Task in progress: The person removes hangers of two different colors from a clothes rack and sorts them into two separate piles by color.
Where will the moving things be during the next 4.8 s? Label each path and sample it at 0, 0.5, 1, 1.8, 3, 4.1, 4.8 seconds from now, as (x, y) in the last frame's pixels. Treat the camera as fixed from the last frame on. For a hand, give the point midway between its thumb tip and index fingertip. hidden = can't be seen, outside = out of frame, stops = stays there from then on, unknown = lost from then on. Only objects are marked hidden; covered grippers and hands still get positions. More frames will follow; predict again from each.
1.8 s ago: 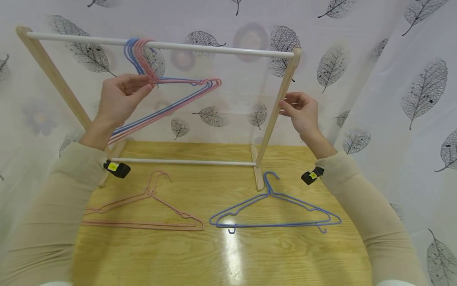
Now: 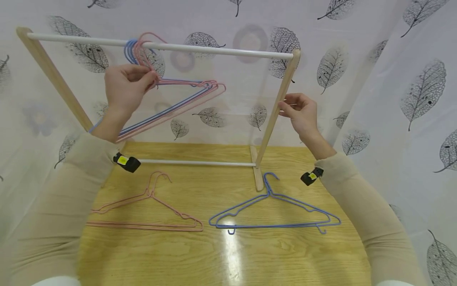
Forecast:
pink wire hanger: (160, 97) (162, 102) (172, 140) (161, 183) (146, 210) stops
left hand: (155, 72) (155, 78) (167, 118) (162, 160) (149, 189) (148, 125) (146, 89)

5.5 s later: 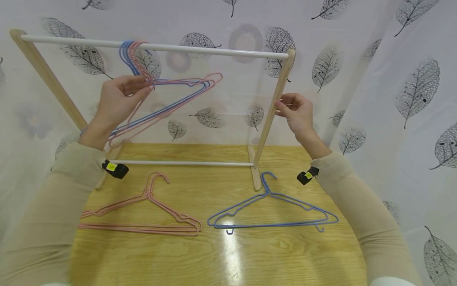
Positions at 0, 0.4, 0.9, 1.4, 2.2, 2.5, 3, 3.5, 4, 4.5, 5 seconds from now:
pink wire hanger: (154, 97) (155, 97) (155, 97) (157, 98) (160, 152) (156, 171) (148, 195) (145, 209) stops
left hand: (148, 84) (153, 79) (151, 75) (151, 78) (159, 133) (159, 152) (152, 174) (149, 188) (149, 190) (157, 177) (156, 140)

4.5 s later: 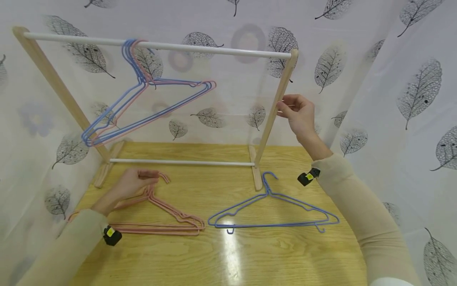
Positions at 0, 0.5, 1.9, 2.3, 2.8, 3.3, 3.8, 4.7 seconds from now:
pink wire hanger: (149, 96) (149, 96) (151, 96) (152, 96) (157, 96) (157, 97) (150, 93) (149, 145)
left hand: (158, 177) (158, 139) (144, 77) (145, 78) (151, 83) (157, 80) (145, 76) (149, 127)

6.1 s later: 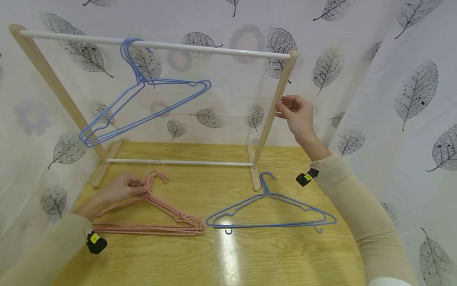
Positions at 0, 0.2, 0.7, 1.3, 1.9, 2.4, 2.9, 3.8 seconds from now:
left hand: (148, 189) (148, 191) (150, 188) (153, 157) (145, 112) (138, 90) (140, 84) (146, 75)

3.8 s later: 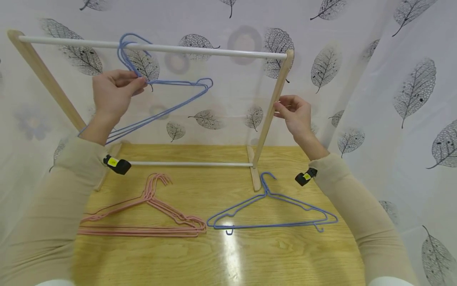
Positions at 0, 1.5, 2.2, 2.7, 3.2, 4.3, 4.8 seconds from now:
blue wire hanger: (148, 95) (198, 176) (236, 190) (256, 200) (266, 205) (269, 208) (269, 208)
left hand: (143, 78) (194, 160) (236, 173) (256, 181) (265, 188) (246, 176) (219, 160)

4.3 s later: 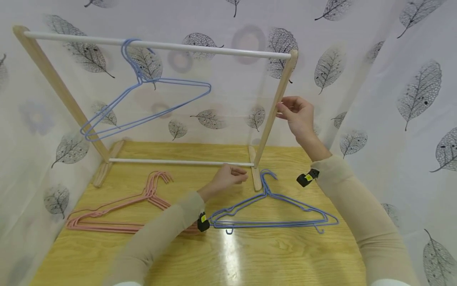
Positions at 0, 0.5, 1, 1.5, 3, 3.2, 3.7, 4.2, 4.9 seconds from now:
blue wire hanger: (143, 95) (143, 95) (143, 95) (143, 95) (150, 96) (152, 95) (150, 89) (160, 102) (192, 159)
left hand: (247, 176) (220, 159) (182, 131) (142, 95) (147, 83) (149, 79) (146, 70) (156, 82) (190, 144)

